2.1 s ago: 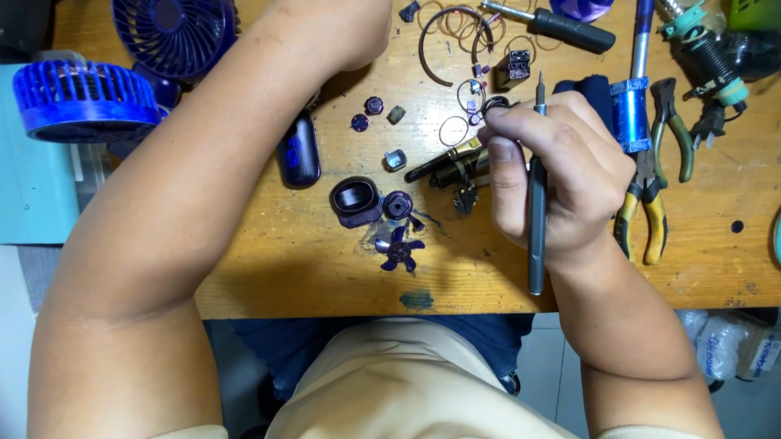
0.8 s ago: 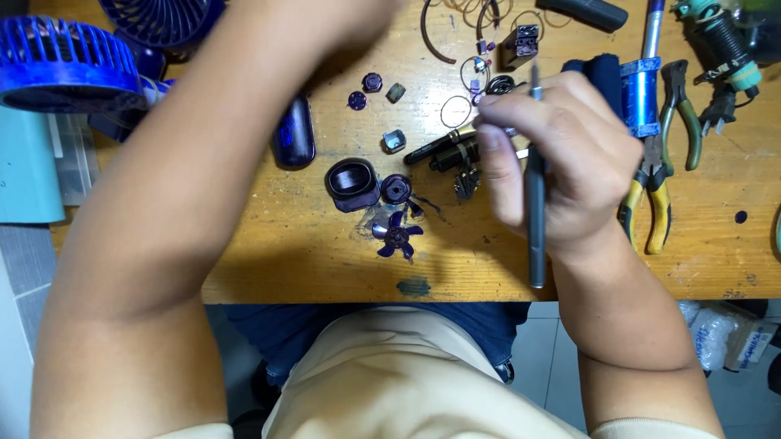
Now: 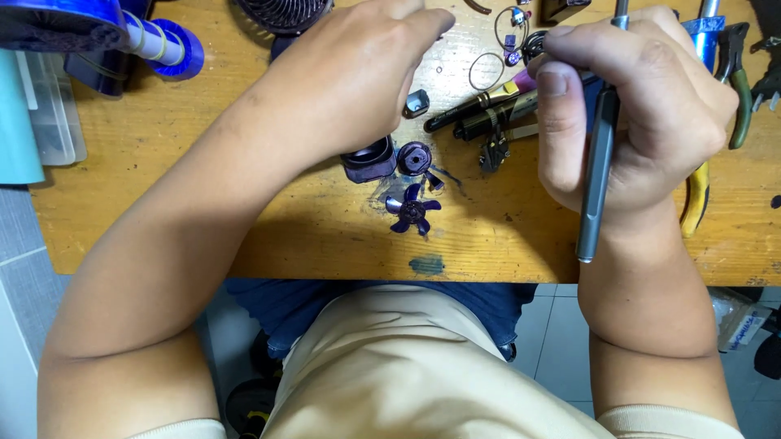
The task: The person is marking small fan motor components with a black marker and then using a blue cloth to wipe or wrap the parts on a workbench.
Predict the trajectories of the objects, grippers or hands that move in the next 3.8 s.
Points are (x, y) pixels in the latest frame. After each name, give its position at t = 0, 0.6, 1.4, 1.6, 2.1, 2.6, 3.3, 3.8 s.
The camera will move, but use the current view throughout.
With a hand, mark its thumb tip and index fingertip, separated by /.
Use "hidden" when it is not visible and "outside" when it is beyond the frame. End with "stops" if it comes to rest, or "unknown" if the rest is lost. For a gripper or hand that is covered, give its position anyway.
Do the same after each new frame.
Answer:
dark gray precision screwdriver: (603, 134) (605, 147) (463, 80) (484, 79) (485, 111) (475, 129) (479, 145) (464, 149)
small curved gray motor magnet: (417, 46) (417, 46) (417, 46) (417, 46) (417, 46) (409, 52) (395, 62) (406, 91)
thin tan rubber band: hidden hidden hidden hidden hidden hidden (395, 65) (407, 95)
left hand: (385, 58)/(423, 46) (409, 413)/(387, 382) outside/(414, 401) (356, 432)/(329, 408) (416, 104)/(410, 73) (424, 49)/(400, 51) (403, 80)/(406, 47) (412, 101)/(421, 60)
right hand: (556, 60)/(551, 42) (567, 55)/(554, 41) (445, 42)/(429, 26) (519, 61)/(463, 19) (477, 105)/(480, 85) (488, 121)/(457, 110) (495, 141)/(465, 130) (454, 89)/(458, 70)

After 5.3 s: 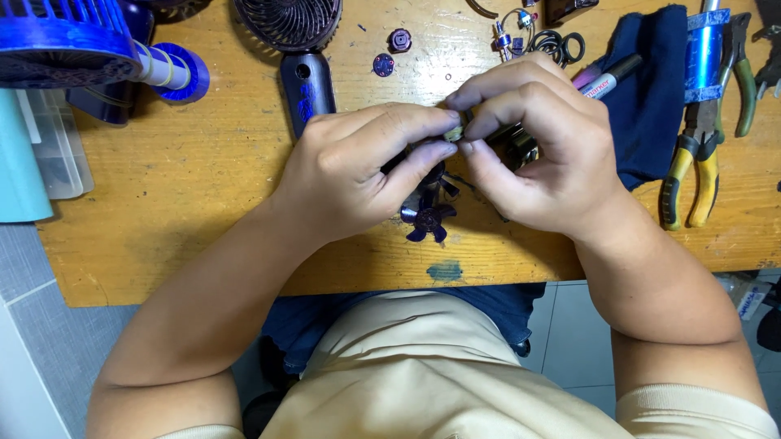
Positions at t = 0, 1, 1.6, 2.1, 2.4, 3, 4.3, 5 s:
small curved gray motor magnet: (453, 132) (448, 125) (441, 139) (441, 160) (437, 129) (451, 145) (444, 127) (441, 132)
thin tan rubber band: (454, 133) (448, 125) (446, 137) (458, 141) (446, 133) (465, 133) (469, 120) (470, 122)
left hand: (447, 143)/(447, 118) (445, 143)/(438, 119) (437, 151)/(441, 125) (437, 171)/(445, 150) (438, 144)/(440, 117) (445, 154)/(457, 129) (439, 139)/(455, 105) (438, 142)/(460, 110)
right hand: (461, 131)/(474, 136) (460, 130)/(464, 126) (467, 126)/(471, 128) (479, 118)/(482, 120) (467, 130)/(471, 131) (495, 104)/(498, 106) (515, 99)/(515, 104) (522, 92)/(520, 98)

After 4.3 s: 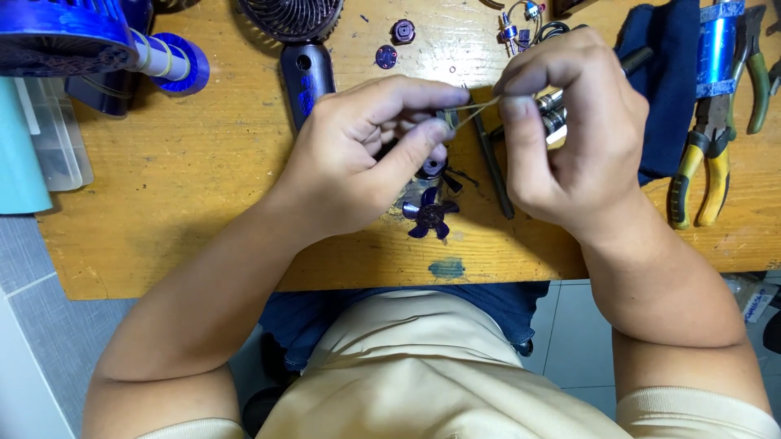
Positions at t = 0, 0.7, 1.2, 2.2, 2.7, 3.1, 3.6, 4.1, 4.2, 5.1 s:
small curved gray motor magnet: (447, 118) (444, 124) (426, 82) (422, 84) (421, 86) (454, 121) (428, 85) (394, 97) (394, 94) (385, 103)
small curved gray motor magnet: hidden hidden hidden hidden hidden hidden (504, 57) (446, 75) (445, 76) (436, 109)
thin tan rubber band: (472, 111) (473, 113) (438, 120) (476, 99) (475, 115) (475, 127) (474, 141) stops
left hand: (442, 131)/(459, 96) (441, 134)/(464, 101) (419, 97)/(433, 58) (418, 107)/(444, 85) (410, 97)/(433, 68) (453, 124)/(467, 90) (428, 98)/(437, 53) (395, 108)/(388, 88) (394, 104)/(387, 88) (400, 117)/(378, 87)
right hand: (521, 89)/(520, 95) (528, 82)/(526, 89) (459, 137)/(461, 143) (493, 83)/(501, 83) (490, 136)/(501, 128) (480, 131)/(444, 81) (506, 65)/(499, 45) (446, 77)/(455, 60) (447, 77)/(453, 61) (460, 95)/(462, 66)

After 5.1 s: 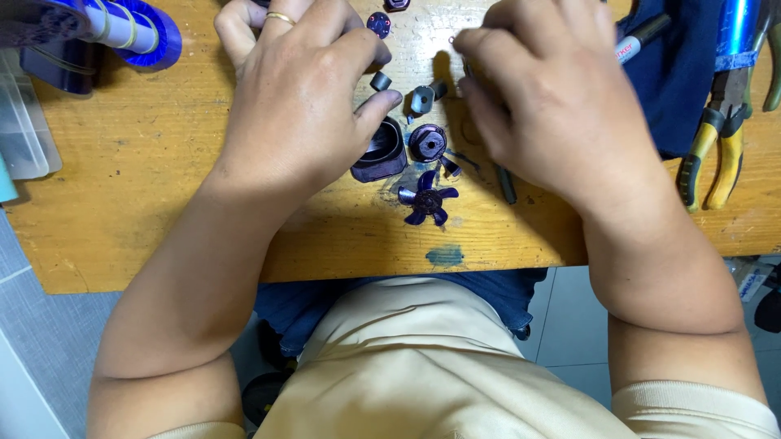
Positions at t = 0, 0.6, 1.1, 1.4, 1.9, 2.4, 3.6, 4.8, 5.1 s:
dark blue cloth: (669, 80) (669, 80) outside outside (726, 123) (490, 235) (513, 255) (489, 284) (481, 296)
small curved gray motor magnet: (381, 82) hidden hidden hidden (386, 31) hidden hidden hidden hidden
left hand: (397, 97)/(373, 64) (385, 87)/(399, 69) (383, 75)/(366, 57) (370, 98)/(368, 76) (384, 46)/(380, 43) (434, 167)/(416, 178) outside (434, 138)/(486, 102) (441, 109)/(483, 89)
right hand: (463, 72)/(466, 40) (650, 110)/(660, 63) outside outside outside (462, 182)/(443, 140) (522, 148)/(526, 135) (528, 151)/(528, 156) (527, 142)/(524, 144)

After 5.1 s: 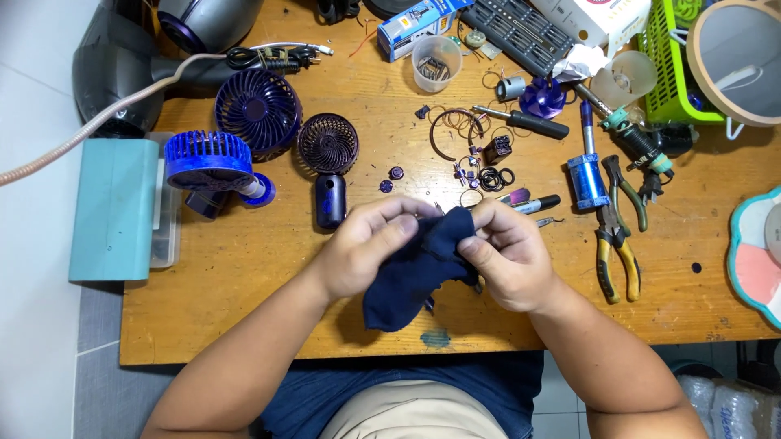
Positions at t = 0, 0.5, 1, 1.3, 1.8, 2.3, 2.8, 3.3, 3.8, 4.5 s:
dark blue cloth: (421, 268) (405, 248) (405, 249) (406, 256) (424, 245) (422, 261) (414, 262) (408, 258) (415, 256) (388, 256)
left hand: (414, 216)/(437, 210) (424, 256)/(430, 224) (421, 246)/(426, 234) (435, 243)/(432, 216) (423, 233)/(430, 229) (424, 233)/(434, 229) (421, 231)/(424, 233) (415, 236)/(421, 239) (421, 239)/(429, 235) (436, 255)/(403, 259)
right hand: (464, 236)/(465, 239) (444, 234)/(456, 236) (447, 232)/(452, 236) (446, 226)/(448, 233) (463, 210)/(459, 226) (454, 224)/(449, 242) (445, 238)/(441, 234) (443, 240)/(446, 232) (452, 232)/(449, 229) (434, 252)/(438, 245)

